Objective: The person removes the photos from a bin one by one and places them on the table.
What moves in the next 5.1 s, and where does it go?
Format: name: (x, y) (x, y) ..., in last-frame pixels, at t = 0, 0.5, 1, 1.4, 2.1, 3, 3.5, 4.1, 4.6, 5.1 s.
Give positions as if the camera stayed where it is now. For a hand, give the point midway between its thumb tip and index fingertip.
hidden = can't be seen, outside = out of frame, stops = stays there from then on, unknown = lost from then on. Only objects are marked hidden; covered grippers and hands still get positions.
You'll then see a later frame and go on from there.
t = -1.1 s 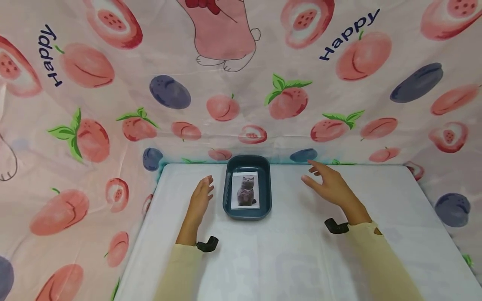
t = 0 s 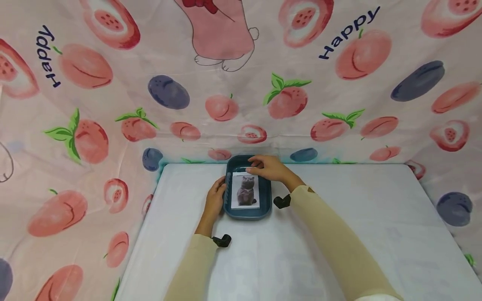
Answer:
photo of dark gray cat on white background: (246, 191) (246, 191) (244, 191) (244, 196) (246, 195) (248, 184) (268, 176) (289, 179) (288, 181) (285, 184)
right hand: (249, 166) (240, 171) (238, 176) (240, 179) (244, 185) (249, 167) (267, 159) (287, 162) (285, 165) (281, 169)

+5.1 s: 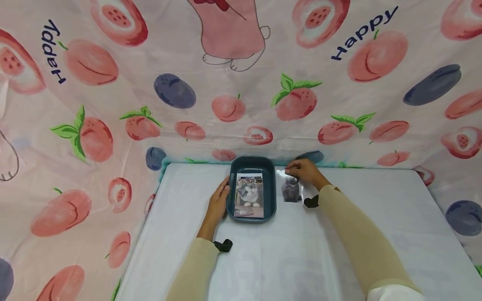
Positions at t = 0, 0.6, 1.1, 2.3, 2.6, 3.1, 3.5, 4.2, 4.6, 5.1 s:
photo of gray and white cat: (249, 196) (249, 196) (249, 196) (249, 196) (249, 196) (250, 195) (250, 195) (251, 197) (253, 192) (280, 188)
right hand: (286, 171) (286, 171) (288, 170) (251, 167) (245, 176) (244, 181) (244, 184) (245, 185) (250, 175) (278, 170)

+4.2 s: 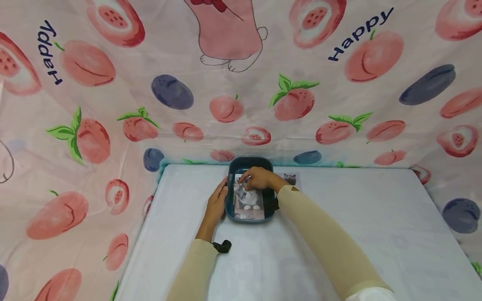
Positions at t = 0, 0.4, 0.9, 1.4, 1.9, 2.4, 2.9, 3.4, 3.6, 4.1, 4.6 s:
photo of gray and white cat: (249, 197) (251, 192) (278, 189) (296, 198) (293, 216) (291, 221) (291, 223) stops
right hand: (244, 186) (248, 176) (276, 171) (295, 180) (291, 198) (288, 204) (289, 205) (288, 193) (285, 185) (254, 167) (242, 179)

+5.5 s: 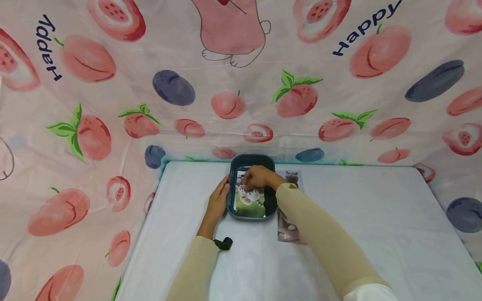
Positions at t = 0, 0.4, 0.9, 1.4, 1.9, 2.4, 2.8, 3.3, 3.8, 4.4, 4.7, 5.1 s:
photo of tiger cub on green background: (250, 195) (250, 195) (255, 189) (287, 186) (322, 207) (328, 220) (322, 221) (330, 216) (334, 220) (326, 219) stops
right hand: (246, 187) (247, 186) (255, 172) (287, 170) (319, 189) (326, 202) (321, 202) (329, 198) (331, 202) (322, 202) (322, 202) (318, 195)

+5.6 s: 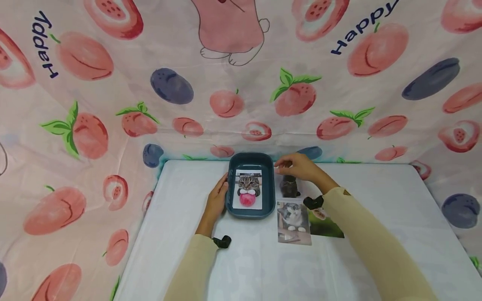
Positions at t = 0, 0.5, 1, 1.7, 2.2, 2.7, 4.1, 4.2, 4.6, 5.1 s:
photo of tabby cat with pink ball: (248, 189) (248, 189) (247, 190) (249, 195) (250, 195) (269, 181) (321, 180) (320, 181) (318, 179) (316, 181)
right hand: (276, 169) (248, 173) (245, 178) (245, 185) (246, 182) (268, 166) (319, 165) (319, 165) (317, 166) (315, 168)

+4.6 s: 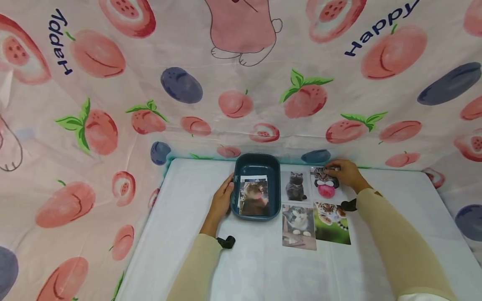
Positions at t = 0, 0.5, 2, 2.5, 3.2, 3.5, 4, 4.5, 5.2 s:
photo of brown furry animal: (255, 197) (255, 197) (255, 197) (255, 198) (255, 198) (254, 198) (254, 197) (255, 196) (301, 181)
right hand: (325, 170) (323, 172) (261, 168) (250, 180) (252, 183) (253, 183) (254, 182) (254, 180) (300, 165)

